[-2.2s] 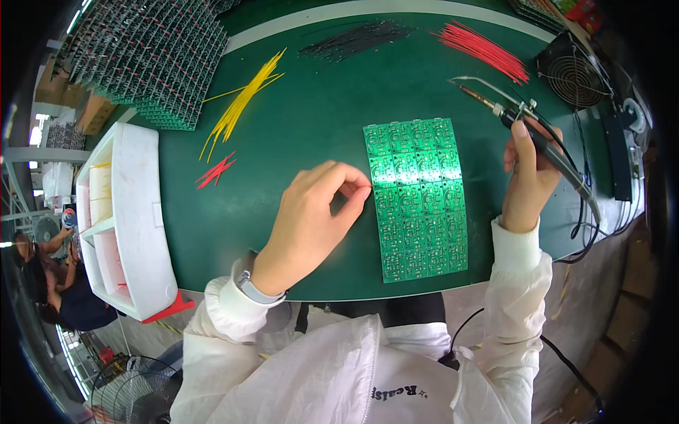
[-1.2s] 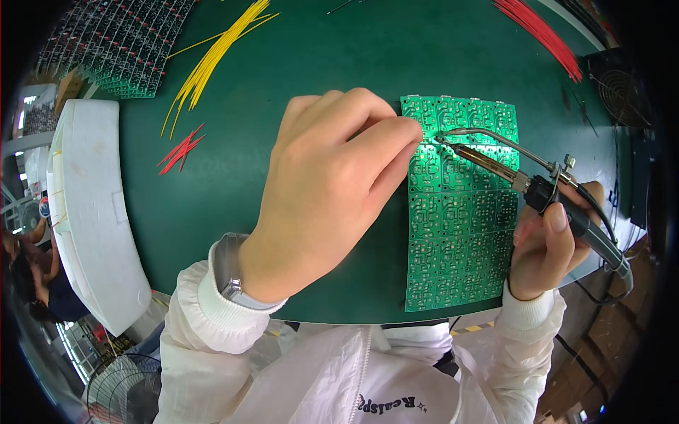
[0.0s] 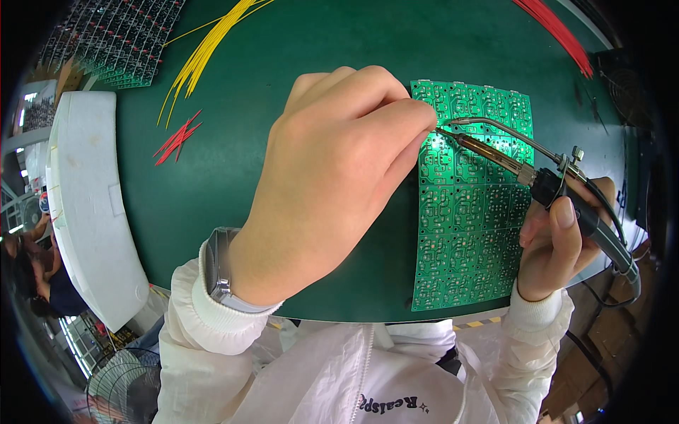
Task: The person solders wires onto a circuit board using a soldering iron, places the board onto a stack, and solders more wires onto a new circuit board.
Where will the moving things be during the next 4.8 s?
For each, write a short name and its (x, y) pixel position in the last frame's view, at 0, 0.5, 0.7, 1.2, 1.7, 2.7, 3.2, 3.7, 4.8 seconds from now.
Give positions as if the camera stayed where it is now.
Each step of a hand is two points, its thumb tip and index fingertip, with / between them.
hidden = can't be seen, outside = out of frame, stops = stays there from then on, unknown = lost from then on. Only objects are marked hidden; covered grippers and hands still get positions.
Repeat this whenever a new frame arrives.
soldering iron with solder feed tube: (548, 188) (547, 187) (547, 186) (569, 200) (564, 197) (557, 240) (547, 239) stops
right hand: (564, 204)/(562, 183) (560, 203)/(561, 182) (559, 194)/(560, 180) (587, 222)/(581, 196) (580, 216)/(576, 192) (573, 259)/(574, 232) (557, 260)/(567, 233) (545, 257)/(563, 233) (550, 258)/(564, 236)

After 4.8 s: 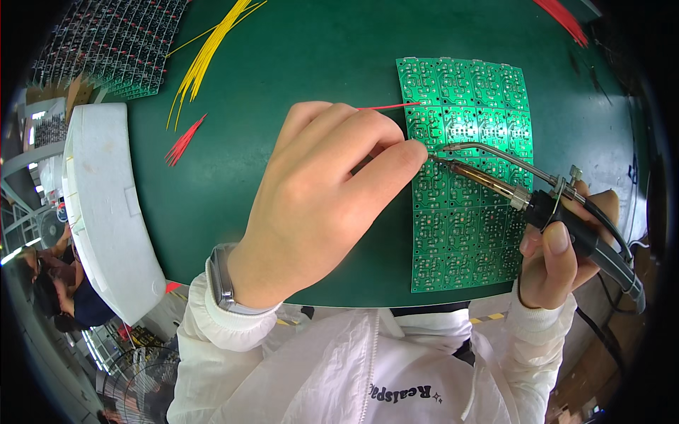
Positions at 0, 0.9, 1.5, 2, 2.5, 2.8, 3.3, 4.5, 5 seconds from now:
soldering iron with solder feed tube: (543, 210) (582, 191) (578, 186) (580, 188) (579, 190) (576, 193) (555, 236) (536, 236) (534, 234)
green circuit board panel: (472, 173) (465, 159) stops
short red wire: (430, 157) (389, 147) stops
left hand: (391, 171)/(405, 157) (436, 292)/(436, 268) (196, 127)/(191, 123) (191, 114)/(190, 111) (213, 100)/(215, 95) (292, 166)/(300, 157) (398, 191)/(401, 181) unknown
right hand: (549, 230)/(566, 209) (601, 216)/(592, 189) (595, 204)/(593, 182) (597, 204)/(595, 180) (594, 211)/(592, 182) (595, 216)/(593, 183) (568, 256)/(577, 225) (534, 258)/(556, 235) (531, 257)/(556, 233)

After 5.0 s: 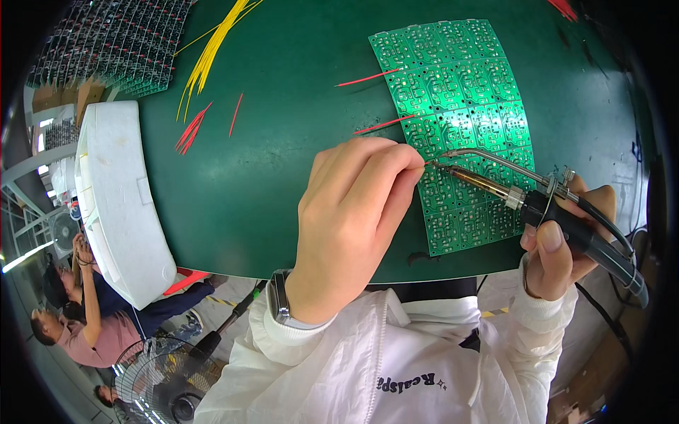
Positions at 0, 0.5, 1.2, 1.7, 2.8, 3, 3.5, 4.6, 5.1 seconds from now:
soldering iron with solder feed tube: (537, 208) (552, 202) (555, 206) (543, 241) (538, 246) (537, 246) (536, 248) (580, 220) (578, 213)
green circuit board panel: (460, 129) (460, 129) (460, 129) (460, 129) (460, 129) (460, 129) (460, 129) (452, 97) (456, 90)
short red wire: (428, 163) (426, 161) (375, 114) stops
short red wire: (236, 114) (236, 114) (288, 124) (438, 208) (439, 208) hidden hidden (386, 166) (386, 166)
left hand: (397, 168)/(401, 156) (395, 166)/(401, 154) (270, 129)/(266, 130) (408, 218)/(419, 208) (409, 219)/(424, 207) unknown
right hand: (535, 229)/(560, 208) (563, 219)/(575, 193) (569, 223)/(576, 199) (544, 262)/(561, 243) (540, 270)/(560, 241) (538, 268)/(559, 242) (537, 269)/(557, 245) (595, 241)/(588, 224) (592, 230)/(586, 216)

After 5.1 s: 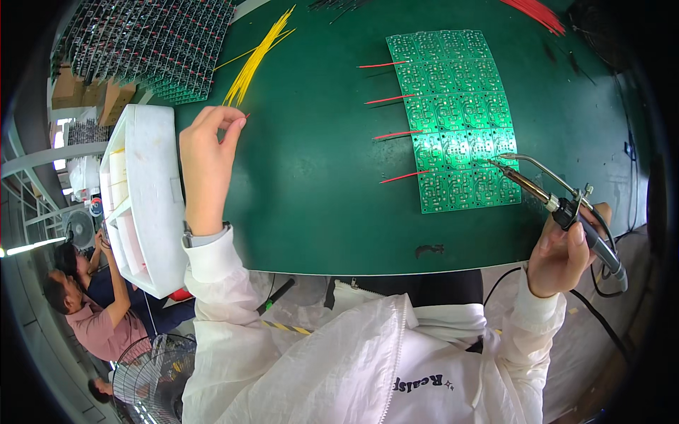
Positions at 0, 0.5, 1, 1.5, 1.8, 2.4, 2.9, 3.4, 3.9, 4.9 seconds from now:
soldering iron with solder feed tube: (567, 213) (565, 215) (540, 238) (527, 238) (522, 237) (517, 236) (521, 241) (524, 245) (543, 233) (582, 28)
short red wire: hidden hidden (429, 210) (428, 210) (426, 209) (420, 208) (428, 210) (430, 214) (429, 210) (423, 233)
left hand: (239, 124)/(237, 118) (265, 118)/(269, 105) (410, 216)/(415, 210) (406, 217)/(412, 209) (402, 216)/(410, 210) (398, 217)/(407, 209) (402, 217)/(413, 210) (407, 219)/(416, 213) (410, 217)/(417, 206) outside
right hand: (579, 226)/(576, 216) (578, 226)/(576, 212) (550, 249)/(562, 230) (531, 248)/(555, 233) (523, 250)/(551, 234) (517, 250)/(544, 233) (519, 255)/(545, 240) (529, 257)/(551, 240) (553, 247)/(564, 230) unknown

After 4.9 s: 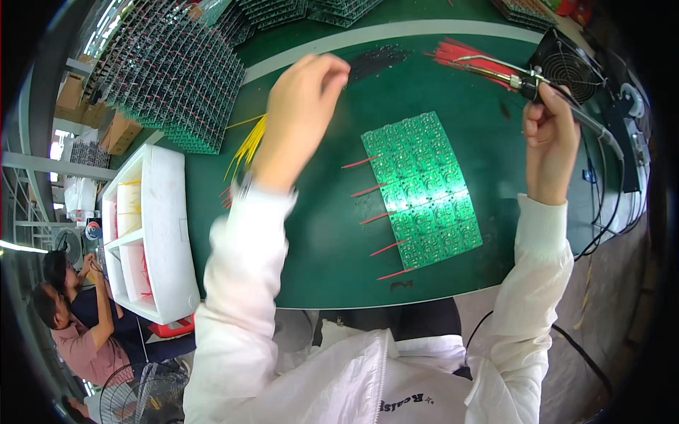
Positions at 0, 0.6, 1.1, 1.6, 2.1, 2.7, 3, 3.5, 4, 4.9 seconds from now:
soldering iron with solder feed tube: (532, 87) (500, 101) (482, 115) (477, 121) (478, 120) (464, 136) (469, 132) (464, 137) (459, 137) (456, 138)
left hand: (339, 80)/(338, 73) (349, 46)/(348, 36) (358, 144)/(359, 137) (365, 153)/(364, 146) (366, 151)/(365, 145) (360, 154)/(359, 150) (366, 149)/(365, 145) (367, 148)/(366, 144) (376, 150)/(376, 145) unknown
right hand: (547, 91)/(540, 94) (509, 97)/(509, 100) (493, 110)/(494, 111) (488, 116)/(488, 120) (493, 118)/(484, 118) (477, 130)/(469, 130) (487, 126)/(474, 127) (478, 128)/(469, 124) (472, 128)/(465, 129) (469, 129)/(464, 130)

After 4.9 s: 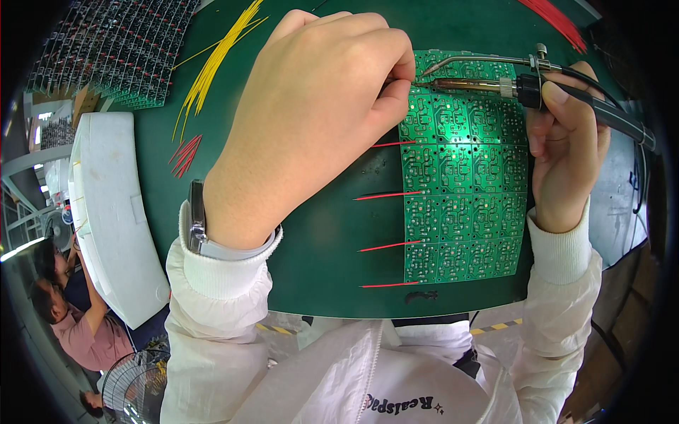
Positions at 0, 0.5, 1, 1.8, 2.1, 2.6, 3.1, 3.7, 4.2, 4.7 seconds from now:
soldering iron with solder feed tube: (529, 91) (532, 91) (532, 88) (553, 87) (570, 87) (570, 87) (565, 87) (564, 85) (570, 104) (554, 142)
thin black wire: (418, 82) (417, 82) (417, 81) (415, 81) (339, 84) stops
right hand: (555, 86)/(541, 83) (554, 84)/(542, 80) (556, 82)/(542, 76) (580, 87)/(561, 74) (593, 90)/(580, 84) (585, 87)/(586, 95) (583, 87)/(583, 96) (579, 85)/(583, 94) (587, 104)/(588, 112) (570, 143)/(574, 138)

